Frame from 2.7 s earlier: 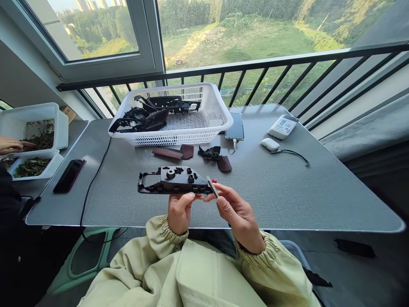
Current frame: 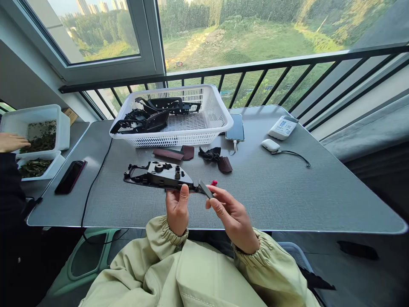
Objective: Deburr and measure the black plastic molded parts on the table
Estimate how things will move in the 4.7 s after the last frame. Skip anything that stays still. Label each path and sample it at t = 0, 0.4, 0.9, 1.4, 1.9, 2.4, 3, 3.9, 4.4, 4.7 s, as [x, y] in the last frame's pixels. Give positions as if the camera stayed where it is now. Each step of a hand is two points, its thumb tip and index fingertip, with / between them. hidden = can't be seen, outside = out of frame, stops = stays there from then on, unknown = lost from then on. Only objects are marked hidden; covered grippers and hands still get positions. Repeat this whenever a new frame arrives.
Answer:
black plastic molded part: [163, 177] [154, 181] [164, 172] [181, 175] [189, 177] [201, 182] [209, 171] [196, 167] [195, 167] [203, 179]
flat metal file with yellow-black handle: [212, 195] [211, 197] [217, 196] [211, 205] [214, 209] [225, 199] [227, 190] [216, 200] [217, 198] [218, 193]
left hand: [185, 185]/[183, 179] [190, 187]/[187, 183] [183, 182]/[181, 178] [190, 187]/[188, 171] [194, 192]/[196, 177] [195, 198]/[198, 191] [196, 189]/[189, 182] [188, 188]/[179, 190] [185, 187]/[178, 189] [184, 184]/[179, 181]
right hand: [211, 199]/[203, 188] [212, 200]/[206, 191] [214, 198]/[206, 189] [211, 206]/[199, 199] [212, 210]/[199, 202] [226, 195]/[218, 189] [228, 185]/[217, 183] [214, 200]/[206, 191] [215, 199]/[208, 191] [221, 195]/[207, 189]

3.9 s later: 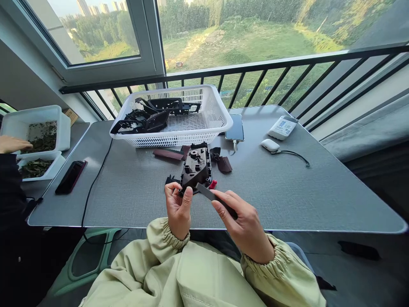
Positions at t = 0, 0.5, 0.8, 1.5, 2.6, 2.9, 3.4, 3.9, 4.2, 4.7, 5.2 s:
black plastic molded part: [196, 167] [195, 167] [203, 178] [191, 168] [197, 171] [198, 172] [208, 176] [208, 176] [207, 179] [195, 182] [193, 182]
flat metal file with yellow-black handle: [215, 200] [216, 198] [218, 193] [215, 196] [216, 201] [217, 202] [227, 194] [218, 191] [211, 195] [211, 204] [214, 206]
left hand: [188, 188]/[179, 189] [185, 187]/[178, 189] [184, 184]/[179, 181] [187, 188]/[172, 190] [189, 186]/[169, 185] [190, 187]/[170, 184] [193, 184]/[177, 173] [202, 191]/[182, 173] [201, 192]/[184, 172] [193, 196]/[188, 177] [189, 196]/[192, 181]
right hand: [214, 200]/[206, 191] [214, 199]/[208, 191] [220, 195]/[207, 188] [213, 199]/[206, 190] [216, 202]/[209, 195] [217, 204]/[209, 198] [226, 196]/[215, 185] [219, 194]/[206, 188] [212, 197]/[201, 192] [211, 206]/[203, 201] [215, 207]/[206, 205]

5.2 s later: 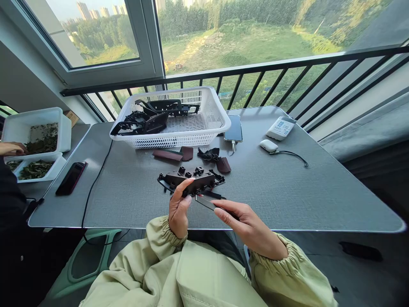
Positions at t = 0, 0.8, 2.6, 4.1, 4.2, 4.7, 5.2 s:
black plastic molded part: [192, 182] [196, 183] [183, 183] [177, 180] [177, 179] [177, 180] [173, 181]
flat metal file with yellow-black handle: [213, 206] [215, 203] [210, 199] [216, 197] stops
left hand: [188, 196]/[191, 181] [188, 192]/[181, 178] [193, 189]/[194, 181] [192, 194]/[187, 180] [195, 193]/[189, 184] [193, 189]/[191, 185] [190, 191]/[191, 179]
right hand: [214, 207]/[205, 205] [215, 205]/[207, 204] [212, 200]/[199, 189] [217, 200]/[210, 189] [213, 202]/[205, 195] [218, 202]/[210, 192] [217, 200]/[210, 188]

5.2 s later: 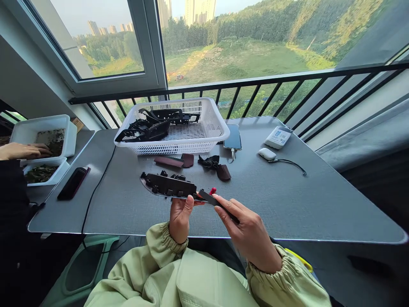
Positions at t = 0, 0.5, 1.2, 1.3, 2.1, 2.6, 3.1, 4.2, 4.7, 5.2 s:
black plastic molded part: [174, 187] [175, 187] [175, 187] [176, 188] [166, 193] [163, 197] [162, 199] [177, 185] [171, 186] [181, 186]
flat metal file with yellow-black handle: [217, 205] [219, 206] [215, 205] [216, 205] [217, 205] [214, 211] [214, 212] [224, 209] [222, 209] [220, 207]
left hand: [191, 197]/[192, 185] [199, 198]/[192, 189] [197, 196]/[195, 193] [200, 199]/[198, 193] [197, 199]/[194, 189] [200, 209]/[193, 184] [200, 210]/[197, 187] [200, 197]/[197, 198] [199, 194]/[198, 200] [197, 195]/[196, 197]
right hand: [218, 207]/[210, 195] [218, 207]/[211, 197] [216, 210]/[205, 202] [216, 209]/[206, 201] [215, 207]/[209, 204] [212, 212]/[208, 208] [214, 213]/[208, 210] [223, 211]/[217, 206] [221, 212]/[215, 206] [220, 209]/[210, 204]

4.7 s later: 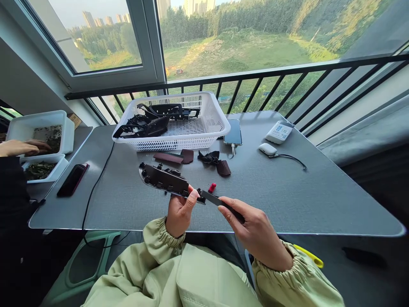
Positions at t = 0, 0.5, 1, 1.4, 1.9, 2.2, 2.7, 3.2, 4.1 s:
black plastic molded part: [170, 182] [180, 182] [183, 183] [182, 183] [174, 179] [170, 178] [188, 181] [199, 182] [175, 176]
flat metal file with yellow-black handle: [221, 205] [220, 202] [212, 203] [210, 204] [214, 209] [215, 208] [219, 201] [223, 198] [235, 215]
left hand: [198, 189]/[198, 195] [196, 190]/[196, 193] [191, 189]/[192, 184] [198, 195]/[191, 188] [194, 187]/[186, 183] [193, 187]/[185, 183] [191, 191]/[194, 185] [200, 195]/[197, 184] [204, 207]/[189, 190]
right hand: [221, 207]/[215, 201] [219, 204]/[210, 199] [214, 207]/[198, 202] [211, 207]/[198, 203] [216, 210]/[206, 202] [216, 209]/[206, 200] [220, 204]/[210, 191] [225, 203]/[217, 192] [211, 210]/[210, 211]

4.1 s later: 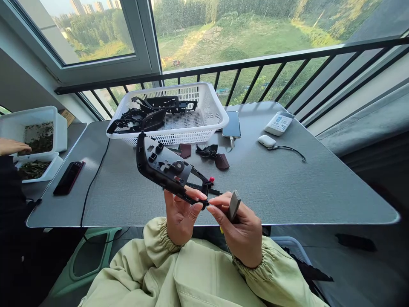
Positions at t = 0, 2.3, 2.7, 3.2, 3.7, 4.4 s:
black plastic molded part: [171, 171] [153, 194] [158, 185] [174, 176] [181, 173] [195, 178]
flat metal file with yellow-black handle: [233, 209] [236, 215] [232, 209] [235, 209] [240, 209] [241, 199]
left hand: [201, 202]/[186, 185] [200, 208]/[202, 210] [204, 209]/[208, 214] [207, 212]/[203, 194] [199, 201]/[195, 184] [198, 196]/[200, 182]
right hand: [209, 204]/[207, 206] [214, 204]/[212, 211] [215, 204]/[215, 222] [214, 211]/[224, 224] [214, 201]/[226, 222] [223, 189]/[214, 190]

